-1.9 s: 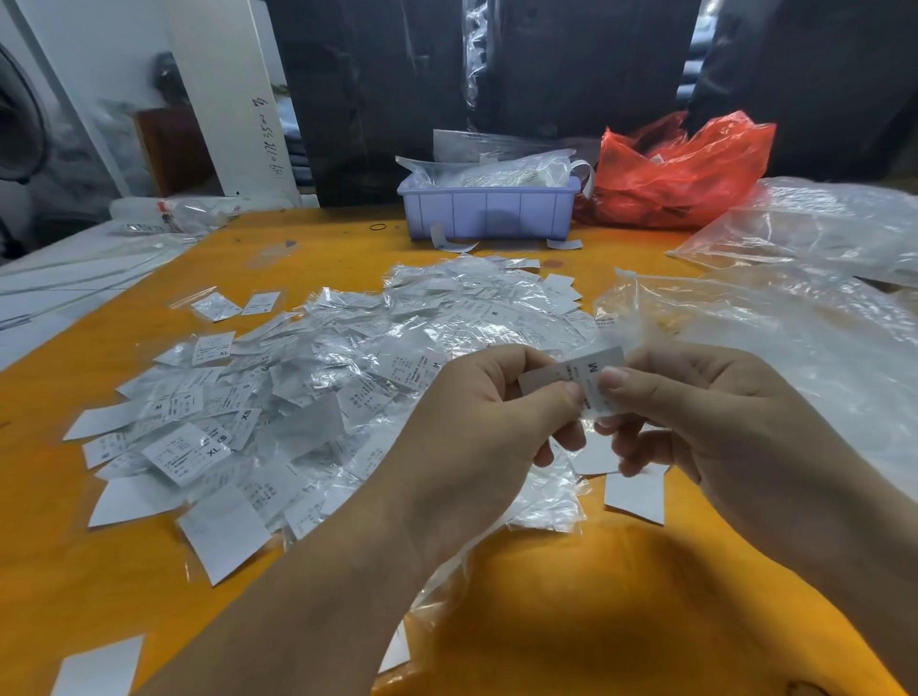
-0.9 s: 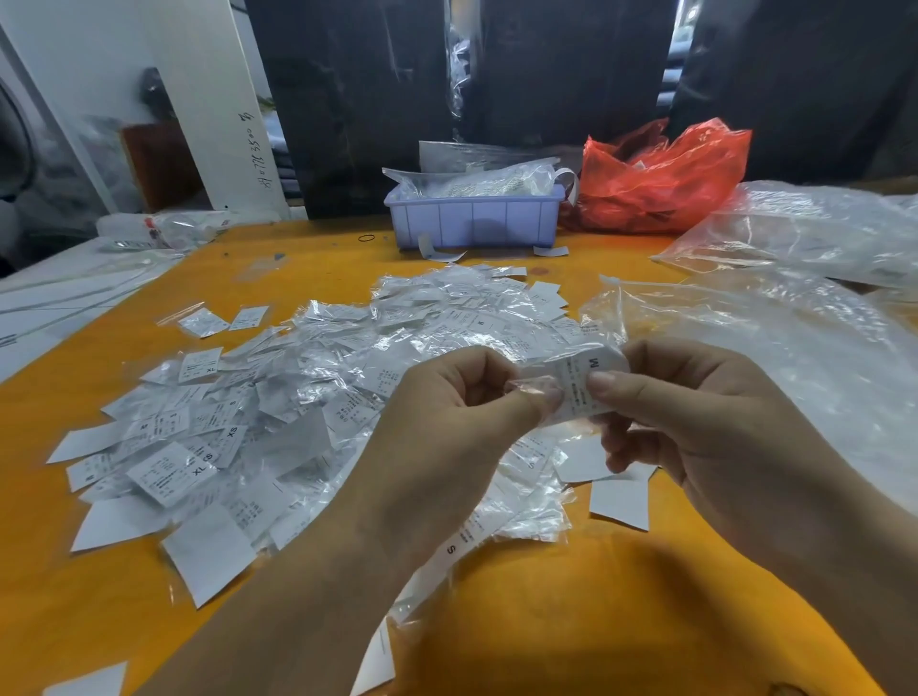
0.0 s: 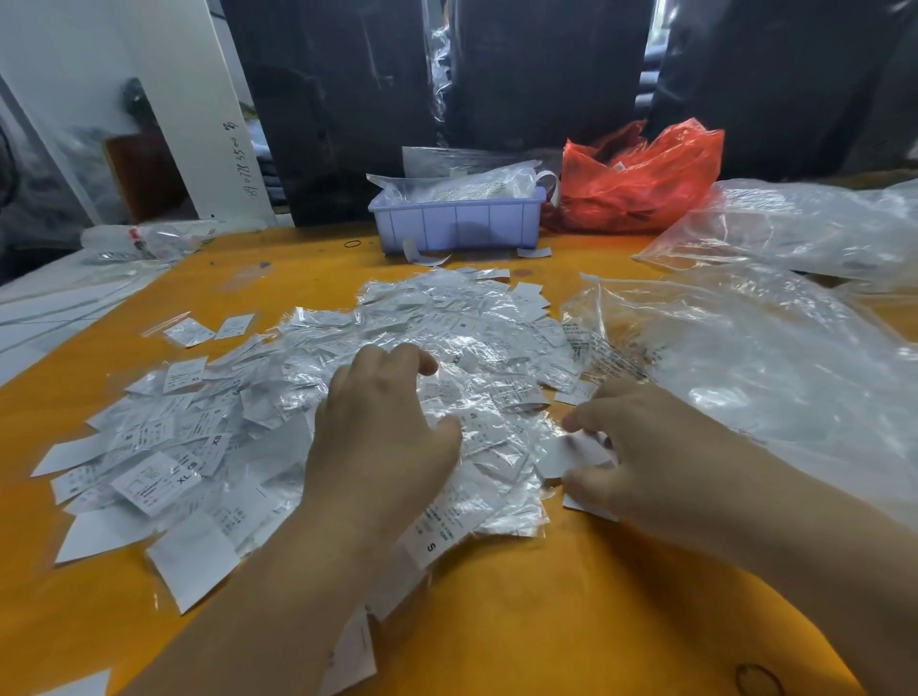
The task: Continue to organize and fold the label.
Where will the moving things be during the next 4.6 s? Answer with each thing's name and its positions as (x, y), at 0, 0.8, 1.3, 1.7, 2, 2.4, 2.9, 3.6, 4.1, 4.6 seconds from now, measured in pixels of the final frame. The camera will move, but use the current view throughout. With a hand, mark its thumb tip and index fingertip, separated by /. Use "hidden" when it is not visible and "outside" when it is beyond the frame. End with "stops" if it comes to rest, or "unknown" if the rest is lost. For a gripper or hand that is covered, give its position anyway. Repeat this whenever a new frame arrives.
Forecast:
white XS size label: (574, 455) (563, 440) (545, 423) (544, 404) (556, 416) (568, 425) (567, 431) hidden hidden hidden
small clear plastic bag: hidden hidden hidden hidden hidden hidden hidden (533, 382) (535, 370) (530, 362)
left hand: (459, 403)/(439, 356) (488, 429)/(512, 421) (552, 388)/(547, 397) (527, 400)/(545, 404) (549, 409)/(558, 407) (559, 418)/(569, 419) (554, 422)/(570, 421) (488, 374)/(508, 389) (524, 385)/(538, 410) (546, 385)/(515, 419)
right hand: (554, 457)/(541, 406) (565, 418)/(579, 433) (551, 419)/(544, 413) (609, 374)/(591, 369) (625, 380)/(587, 383) (681, 419)/(655, 414) (656, 372)/(615, 352) (576, 385)/(555, 373) (564, 402)/(564, 390) (552, 403)/(521, 410)

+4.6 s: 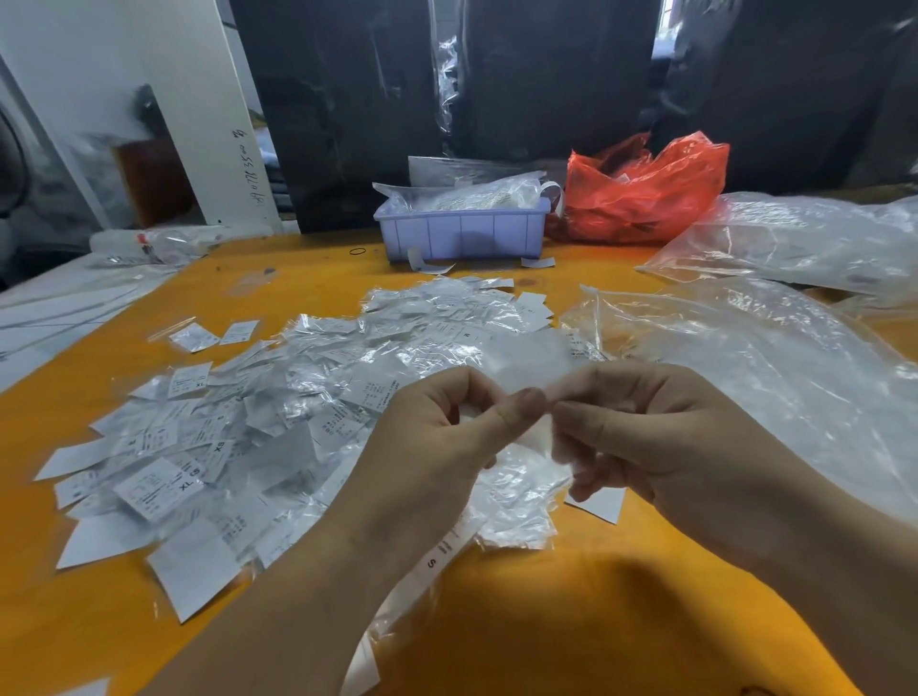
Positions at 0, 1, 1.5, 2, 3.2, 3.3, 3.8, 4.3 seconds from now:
white XS size label: hidden hidden hidden hidden (510, 402) (509, 396) (501, 384) (528, 415)
small clear plastic bag: (534, 376) (507, 396) (507, 409) (542, 402) (586, 394) (589, 401) (593, 427) (616, 448)
left hand: (549, 400)/(518, 432) (506, 393)/(497, 430) (514, 405)/(487, 446) (541, 392)/(527, 445) (519, 417)/(535, 398) (504, 415)/(528, 410) (484, 374)/(508, 388) (518, 408)/(531, 433)
right hand: (556, 417)/(525, 423) (604, 387)/(673, 411) (569, 416)/(552, 445) (562, 429)/(569, 433) (589, 400)/(561, 390) (586, 402)/(558, 409) (570, 432)/(593, 464) (579, 442)/(601, 481)

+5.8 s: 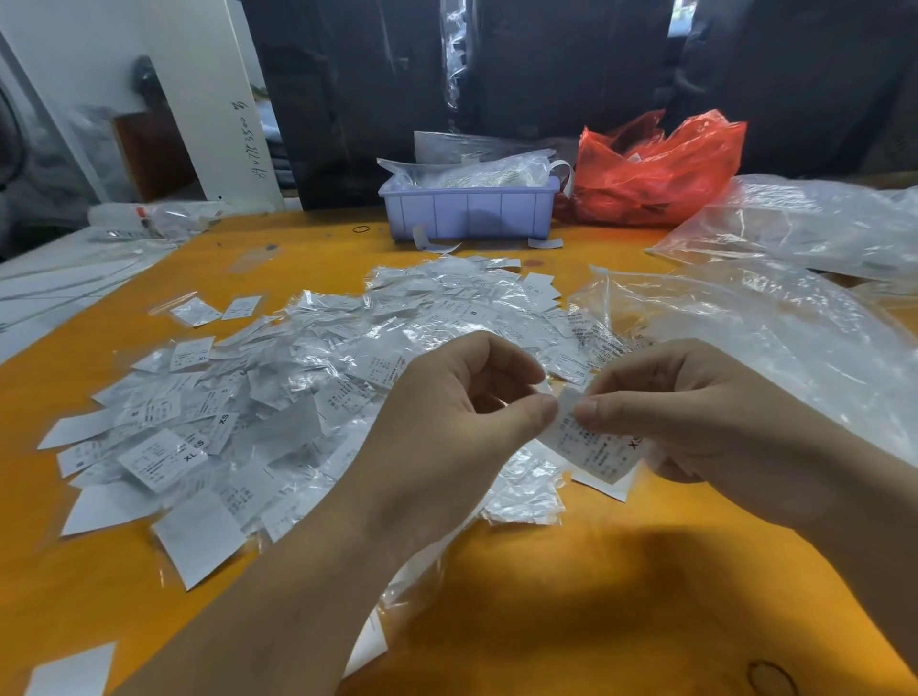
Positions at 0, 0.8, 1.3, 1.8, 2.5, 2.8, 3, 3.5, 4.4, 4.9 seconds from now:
white XS size label: (594, 436) (555, 406) (489, 427) (489, 427) hidden hidden hidden hidden hidden hidden
small clear plastic bag: (598, 436) (558, 408) (492, 428) (492, 428) hidden hidden hidden hidden hidden hidden
white XL size label: (605, 481) (605, 481) (605, 481) (603, 456) (604, 474) (604, 474) (606, 462) hidden hidden hidden
small clear plastic bag: hidden hidden hidden hidden hidden hidden hidden hidden (578, 387) (549, 366)
left hand: (558, 401)/(548, 390) (513, 353)/(529, 393) (458, 393)/(448, 353) (465, 396)/(478, 363) (481, 403)/(495, 380) (493, 406)/(501, 387) (499, 405)/(506, 381) (551, 362)/(564, 398) (550, 384)/(560, 410) (502, 361)/(512, 376)
right hand: (567, 420)/(574, 450) (574, 410)/(584, 436) (581, 402)/(570, 410) (574, 476)/(596, 434) (584, 444)/(589, 437) (587, 443)/(600, 455) (598, 419)/(610, 441) (534, 412)/(545, 421) (556, 422)/(542, 356) (639, 417)/(601, 408)

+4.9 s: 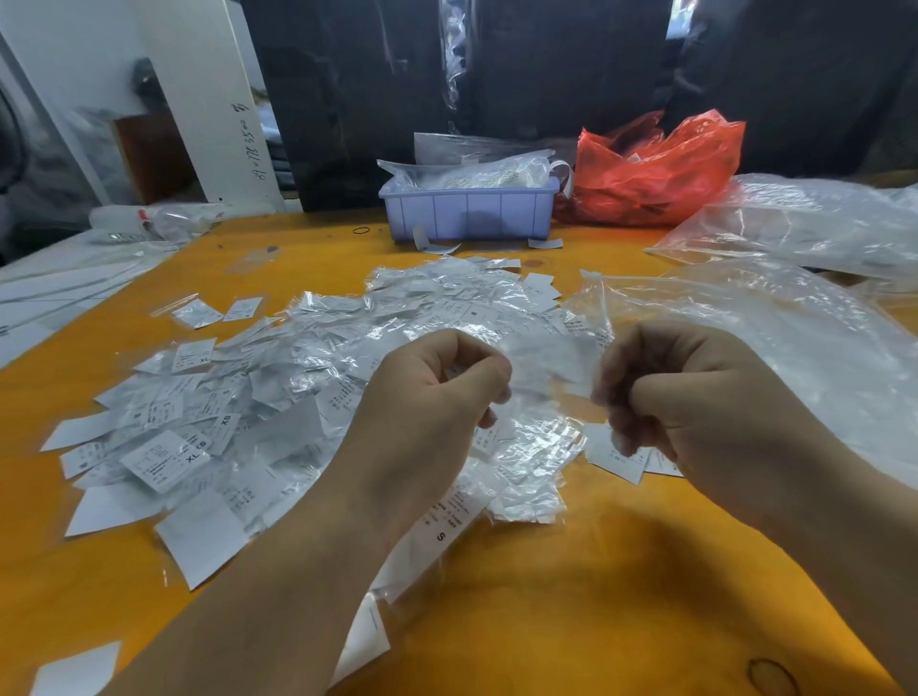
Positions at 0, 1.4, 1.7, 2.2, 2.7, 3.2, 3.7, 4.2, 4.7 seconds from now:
small clear plastic bag: (549, 366) (551, 373) (579, 408) (583, 381) (578, 422) (583, 462) (592, 445) stops
left hand: (503, 361)/(513, 376) (517, 371)/(522, 392) (555, 396)/(565, 398) (498, 359)/(522, 314) (501, 335)/(522, 347) (530, 365)/(539, 341) (539, 375)/(553, 358) (546, 378)/(549, 358) (538, 372)/(535, 363)
right hand: (639, 416)/(601, 408) (573, 384)/(579, 400) (561, 398)/(563, 403) (593, 382)/(581, 387) (564, 413)/(568, 415) (544, 442)/(551, 438) (556, 404)/(559, 427) (555, 407)/(557, 417) (550, 405)/(549, 421)

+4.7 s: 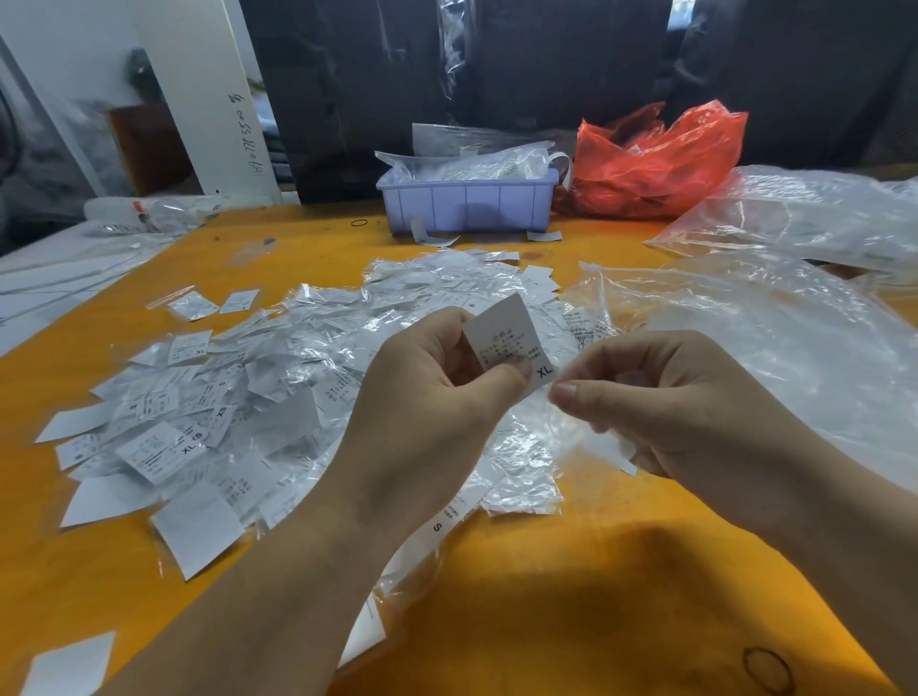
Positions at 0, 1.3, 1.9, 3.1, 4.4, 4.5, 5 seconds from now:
white XL size label: (509, 347) (551, 382) (599, 416) (491, 429) hidden hidden hidden
small clear plastic bag: (591, 442) (584, 432) (596, 418) (494, 430) hidden hidden hidden
white XS size label: (614, 451) (614, 451) (614, 451) (614, 451) (624, 401) (601, 381) (574, 383)
left hand: (536, 362)/(532, 353) (530, 343)/(539, 362) (555, 382)/(571, 380) (439, 369)/(438, 331) (549, 415)/(539, 409) (574, 391)/(548, 411) (565, 372)/(571, 378)
right hand: (548, 395)/(546, 411) (546, 395)/(544, 414) (561, 376)/(545, 399) (604, 391)/(580, 384) (581, 403)/(594, 416) (565, 383)/(567, 390) (535, 396)/(518, 352)

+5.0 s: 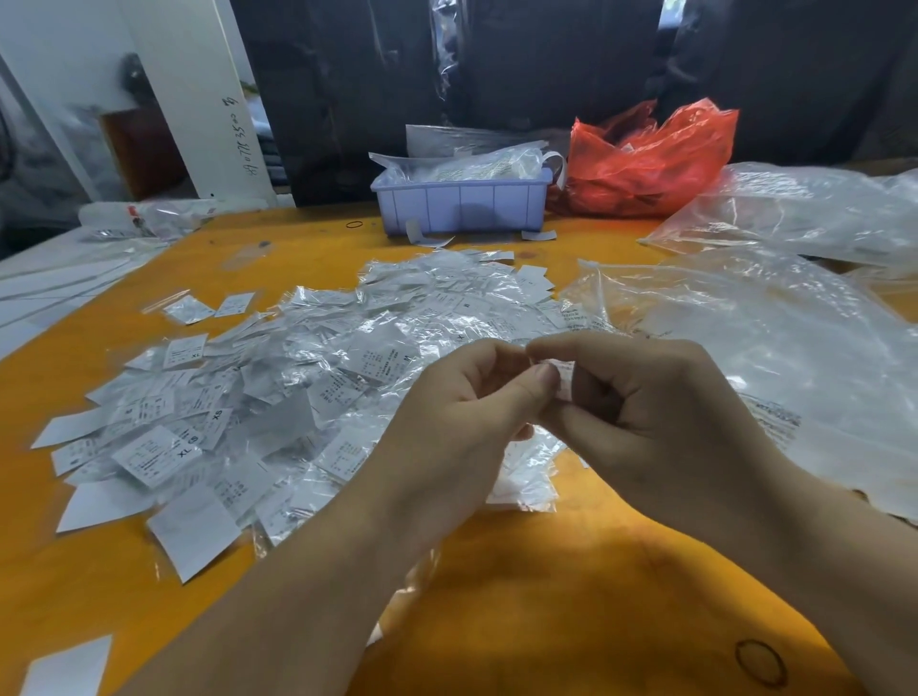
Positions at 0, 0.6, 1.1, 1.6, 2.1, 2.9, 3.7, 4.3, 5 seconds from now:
white XS size label: (561, 380) (503, 370) (511, 416) (497, 401) (484, 388) (565, 412) (564, 412) (537, 398) (541, 402)
small clear plastic bag: hidden (591, 403) (562, 379) (548, 410) (548, 369) (605, 313) (603, 315) (598, 321) (603, 316)
left hand: (556, 369)/(564, 376) (498, 362)/(521, 324) (551, 366)/(554, 390) (517, 386)/(520, 407) (504, 348)/(510, 364) (564, 392)/(587, 414) (560, 389)/(582, 413) (550, 378)/(562, 402) (551, 383)/(567, 409)
right hand: (527, 394)/(510, 351) (605, 412)/(537, 311) (560, 399)/(540, 322) (551, 424)/(540, 432) (557, 410)/(556, 420) (597, 314)/(573, 348) (591, 326)/(573, 351) (578, 363)/(551, 361) (578, 357)/(583, 382)

